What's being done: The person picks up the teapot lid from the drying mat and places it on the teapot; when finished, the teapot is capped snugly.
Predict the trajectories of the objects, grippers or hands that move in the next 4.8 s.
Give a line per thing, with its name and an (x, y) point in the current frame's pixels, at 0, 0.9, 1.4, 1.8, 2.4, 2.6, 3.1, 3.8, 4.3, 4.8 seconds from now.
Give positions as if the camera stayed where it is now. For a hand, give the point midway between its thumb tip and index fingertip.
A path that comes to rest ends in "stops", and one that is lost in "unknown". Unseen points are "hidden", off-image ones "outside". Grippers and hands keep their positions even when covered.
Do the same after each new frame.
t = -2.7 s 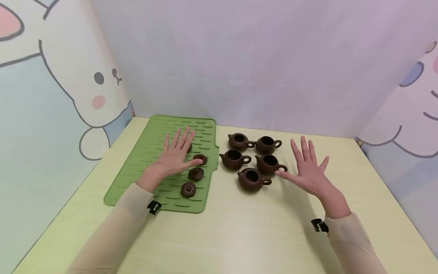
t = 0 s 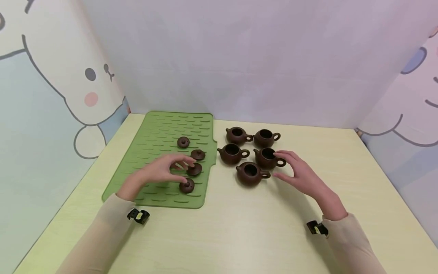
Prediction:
dark brown teapot lid: (187, 186) (187, 186) (187, 186) (187, 186) (187, 186) (187, 186) (193, 183) (202, 176) (212, 174) (220, 173)
left hand: (190, 173) (189, 182) (187, 184) (186, 185) (187, 185) (187, 185) (193, 182) (202, 175) (211, 172) (221, 172)
right hand: (277, 165) (276, 169) (273, 172) (270, 174) stops

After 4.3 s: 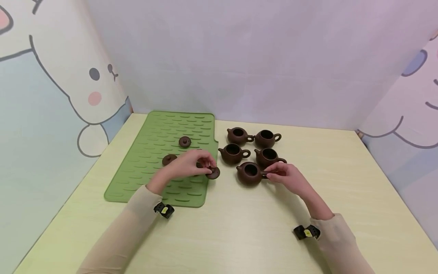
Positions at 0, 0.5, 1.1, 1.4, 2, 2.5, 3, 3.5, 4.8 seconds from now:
dark brown teapot lid: (213, 173) (221, 172) (231, 172) (236, 171) (245, 168) (251, 169) stops
left hand: (213, 171) (222, 171) (232, 170) (236, 169) (246, 166) (252, 167) (252, 168) (251, 166) (214, 155)
right hand: (269, 176) (269, 176) (269, 176) (268, 176) (268, 176) (268, 175) (268, 175) (275, 169) (290, 157)

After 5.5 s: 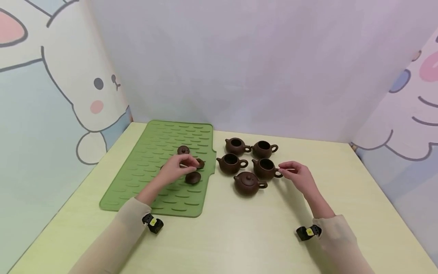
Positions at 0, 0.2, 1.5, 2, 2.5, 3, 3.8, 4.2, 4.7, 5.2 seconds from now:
dark brown teapot lid: (193, 178) (193, 178) (200, 173) (208, 169) (219, 165) (229, 161) (245, 158) (255, 158) (263, 158) (268, 162)
left hand: (196, 168) (193, 169) (198, 170) (207, 166) (218, 162) (229, 158) (245, 155) (255, 154) (264, 155) (269, 159)

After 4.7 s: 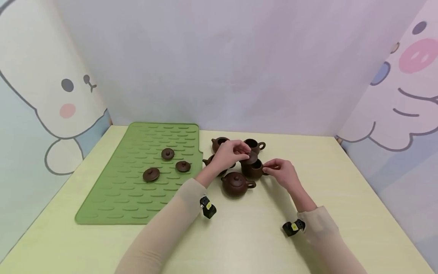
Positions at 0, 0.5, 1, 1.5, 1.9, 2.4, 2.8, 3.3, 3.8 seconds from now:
left hand: (251, 154) (256, 158) (258, 160) (258, 160) (254, 157) (246, 152) (239, 151) (226, 151) (211, 151)
right hand: (265, 168) (265, 168) (265, 168) (266, 167) (268, 162) (268, 157) (266, 155) (259, 155) (251, 156)

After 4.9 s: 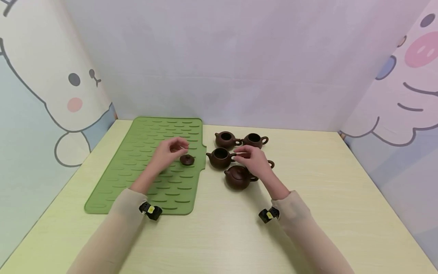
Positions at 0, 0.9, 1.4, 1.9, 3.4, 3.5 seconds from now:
dark brown teapot lid: hidden (156, 168) (157, 167) (161, 162) (201, 149) (203, 149)
left hand: (187, 148) (156, 157) (155, 164) (159, 157) (201, 145) (202, 145)

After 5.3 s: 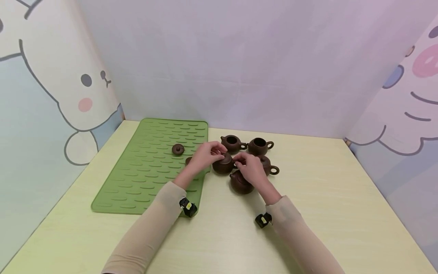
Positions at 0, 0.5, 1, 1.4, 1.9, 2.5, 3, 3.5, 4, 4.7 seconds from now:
dark brown teapot lid: (188, 161) (188, 161) (188, 161) (188, 161) (188, 161) (194, 162) (195, 162) (196, 160) (211, 150) (239, 141)
left hand: (225, 154) (222, 152) (213, 150) (205, 150) (198, 152) (193, 158) (191, 159) (193, 156) (207, 147) (234, 141)
right hand: (235, 162) (236, 158) (242, 152) (257, 143) (272, 141) (275, 143) (271, 152) (273, 151) stops

